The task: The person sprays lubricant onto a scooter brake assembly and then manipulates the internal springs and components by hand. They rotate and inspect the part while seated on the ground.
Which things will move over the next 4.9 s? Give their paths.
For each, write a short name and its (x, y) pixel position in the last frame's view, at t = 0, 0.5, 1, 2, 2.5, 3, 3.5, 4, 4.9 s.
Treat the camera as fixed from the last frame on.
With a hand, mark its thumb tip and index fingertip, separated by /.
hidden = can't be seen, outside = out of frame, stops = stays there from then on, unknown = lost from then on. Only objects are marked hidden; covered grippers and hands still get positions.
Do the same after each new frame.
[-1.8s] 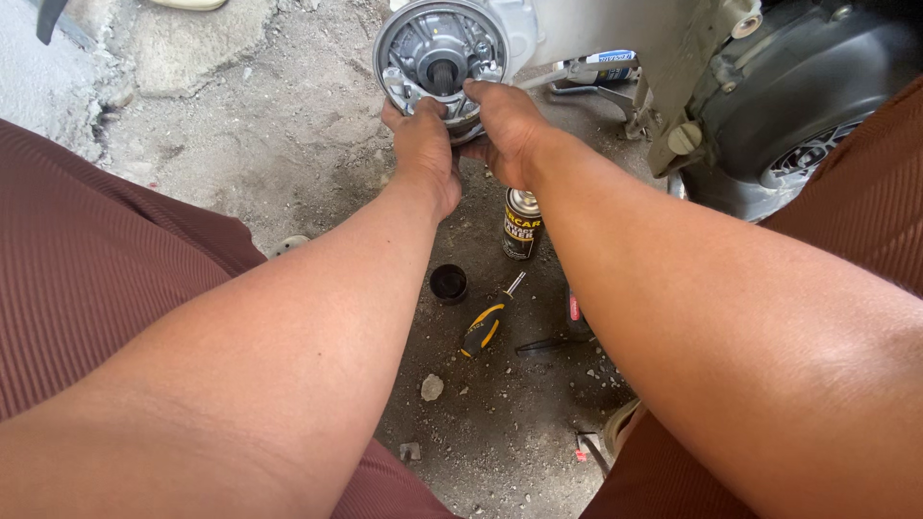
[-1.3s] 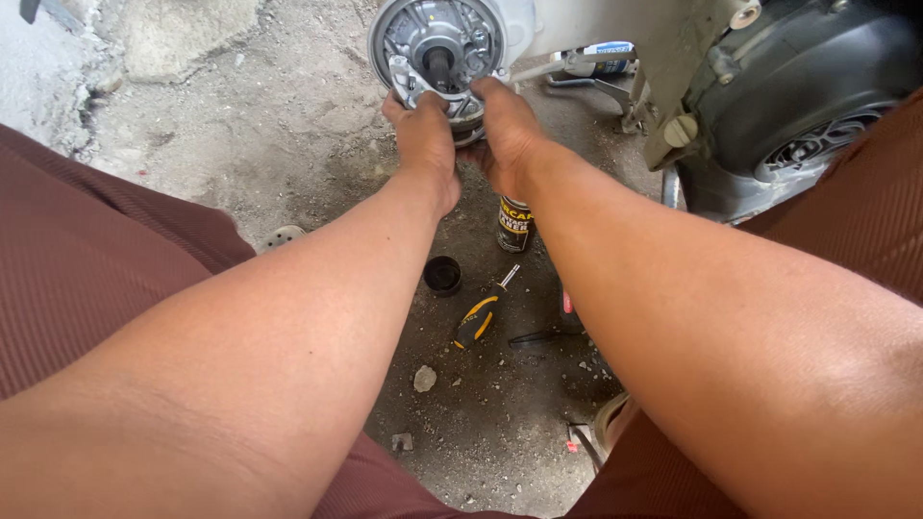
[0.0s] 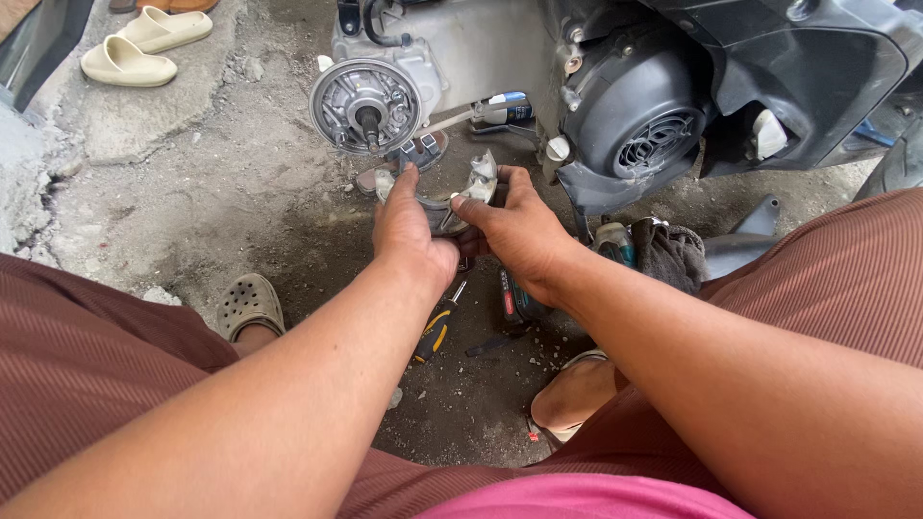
silver brake shoe assembly with springs: (440, 199) (456, 226) (453, 234) (451, 212) (461, 212) (465, 200) (468, 203) (469, 208) (477, 217)
left hand: (406, 164)/(408, 174) (422, 188)/(432, 183) (423, 195)/(427, 196) (423, 185)/(419, 175) (440, 192)/(434, 186) (438, 182)/(429, 173) (437, 177)/(439, 184) (411, 158)/(435, 174) (428, 162)/(447, 174)
right hand: (458, 195)/(478, 172) (502, 176)/(473, 201) (490, 203)/(482, 209) (496, 188)/(479, 181) (497, 201)/(471, 174) (511, 191)/(486, 173) (510, 205)/(477, 166) (496, 183)/(476, 162) (494, 186)/(487, 176)

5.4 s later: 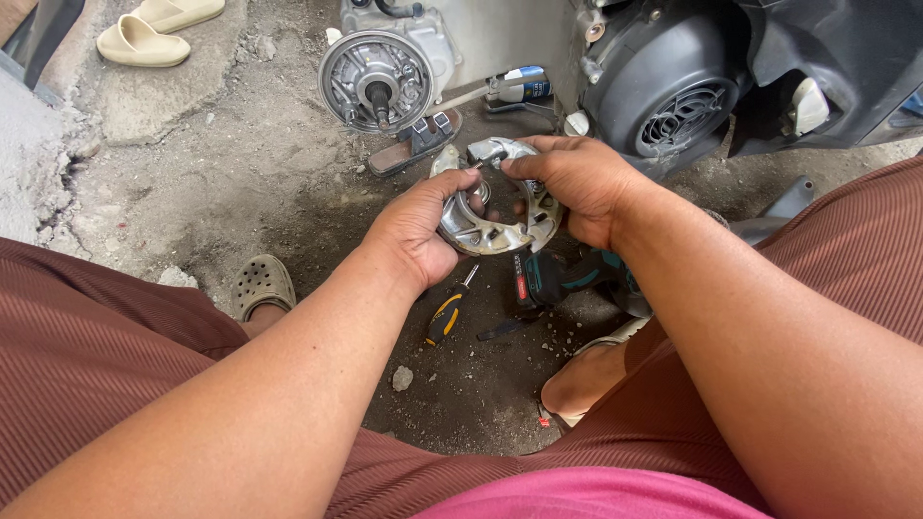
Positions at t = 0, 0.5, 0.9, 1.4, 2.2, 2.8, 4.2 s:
silver brake shoe assembly with springs: (496, 198) (495, 189) (490, 186) (487, 182) (486, 184) (481, 183) (461, 174)
left hand: (475, 174)/(470, 168) (467, 159)/(469, 158) (466, 152)/(471, 160) (459, 153)/(459, 155) (463, 156)/(464, 145) (460, 139)/(460, 140) (411, 118)/(427, 132)
right hand: (506, 163)/(494, 149) (510, 153)/(492, 147) (510, 149)/(488, 145) (506, 142)/(489, 144) (511, 135)/(489, 135) (511, 141)/(488, 150) (491, 164)/(476, 132)

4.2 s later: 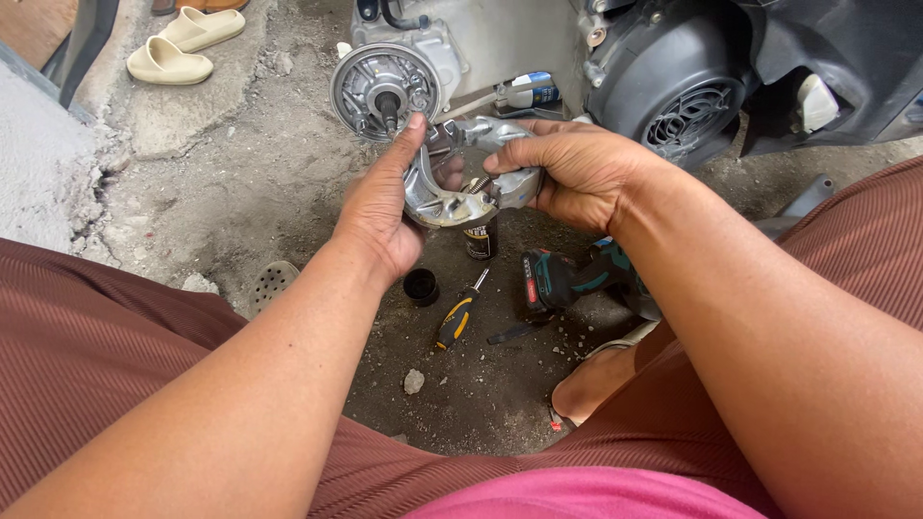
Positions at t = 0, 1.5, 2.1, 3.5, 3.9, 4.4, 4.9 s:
silver brake shoe assembly with springs: (466, 173) (522, 142) (495, 146) (495, 105) (489, 119) (500, 118) (507, 118)
left hand: (416, 119)/(433, 133) (472, 153)/(482, 175) (493, 161)/(473, 141) (496, 152)/(473, 87) (479, 152)/(484, 114) (490, 123)/(476, 104) (489, 120)/(476, 110)
right hand: (494, 162)/(481, 131) (537, 137)/(544, 86) (532, 124)/(529, 97) (534, 78)/(505, 62) (522, 99)/(497, 81) (540, 88)/(523, 88) (549, 78)/(538, 74)

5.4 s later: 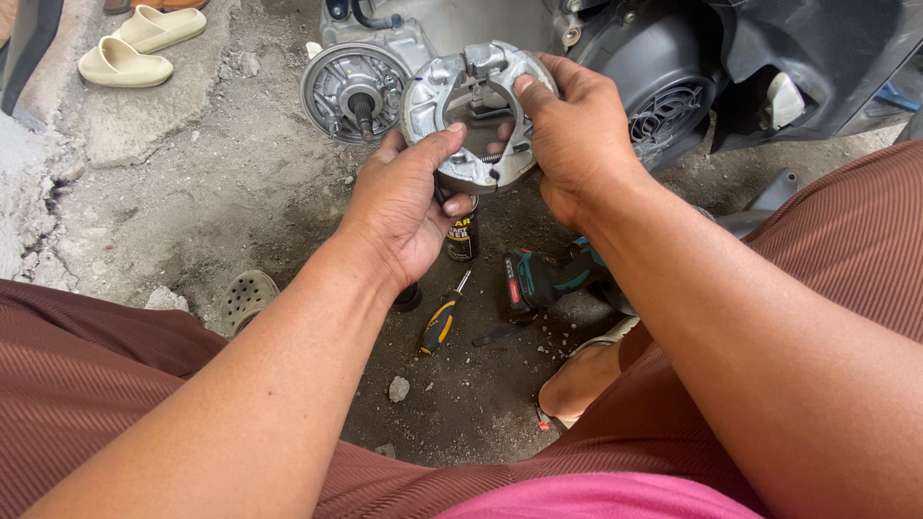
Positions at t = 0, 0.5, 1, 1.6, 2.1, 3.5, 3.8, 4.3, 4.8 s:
silver brake shoe assembly with springs: (479, 118) (470, 99) (483, 112) (471, 113) (451, 113) (429, 132) (429, 130) (434, 117) (438, 116)
left hand: (457, 126)/(448, 110) (453, 118)/(432, 100) (374, 98)/(427, 125) (391, 137)/(397, 129) (374, 105)/(389, 89) (403, 117)/(390, 115) (402, 111)/(375, 109) (393, 105)/(341, 81) (395, 112)/(348, 80)
right hand: (519, 76)/(505, 62) (505, 87)/(483, 93) (505, 125)/(484, 122) (501, 122)/(478, 119) (478, 121)/(453, 117) (461, 131)/(438, 134) (461, 131)/(438, 132) (474, 113)/(447, 118) (478, 111)/(451, 116)

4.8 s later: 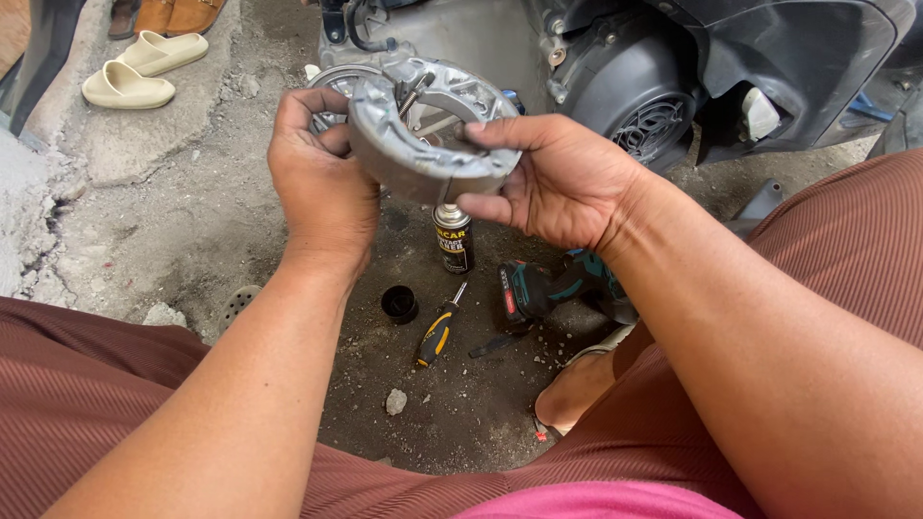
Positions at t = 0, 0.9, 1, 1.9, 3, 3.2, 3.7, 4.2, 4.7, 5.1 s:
silver brake shoe assembly with springs: (434, 130) (443, 147) (445, 147) (460, 160) (492, 153) (493, 157) stops
left hand: (393, 127)/(348, 97) (401, 150)/(386, 94) (391, 147)/(397, 98) (402, 103)/(417, 125) (423, 106)/(457, 120) (423, 107)/(459, 117) (422, 110)/(451, 122) stops
right hand: (472, 125)/(446, 130) (482, 137)/(456, 142) (486, 137)/(458, 142) (511, 80)/(463, 132) (463, 150)/(450, 139) (451, 166)/(445, 147) (459, 157)/(461, 141) (450, 167)/(445, 158) (467, 163)/(459, 150) (460, 164)/(436, 162)

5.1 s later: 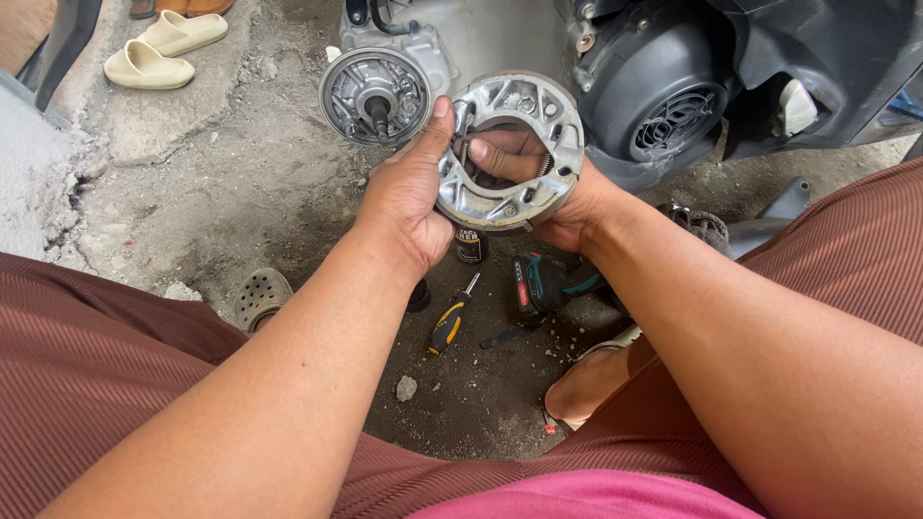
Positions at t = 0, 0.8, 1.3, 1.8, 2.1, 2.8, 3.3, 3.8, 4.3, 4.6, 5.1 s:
silver brake shoe assembly with springs: (508, 151) (512, 153) (505, 151) (506, 152) (502, 159) (504, 154) (501, 157) (499, 165) (495, 179) (438, 174) (413, 153)
left hand: (437, 101)/(469, 111) (437, 88)/(465, 93) (433, 89)/(460, 97) (435, 90)/(462, 94) (434, 94)/(459, 98) (429, 92)/(458, 96) (418, 93)/(458, 90) (432, 111)/(458, 102) (430, 133)/(457, 137) (429, 162)/(465, 165) (439, 127)/(491, 136)
right hand: (473, 150)/(448, 148) (471, 141)/(455, 142) (466, 145)/(452, 143) (462, 149)/(445, 145) (462, 147)/(452, 147) (457, 156)/(453, 142) (464, 164)/(459, 150) (466, 183)/(461, 156) (468, 171)/(467, 156) (467, 160)/(453, 175) (488, 129)/(475, 133)

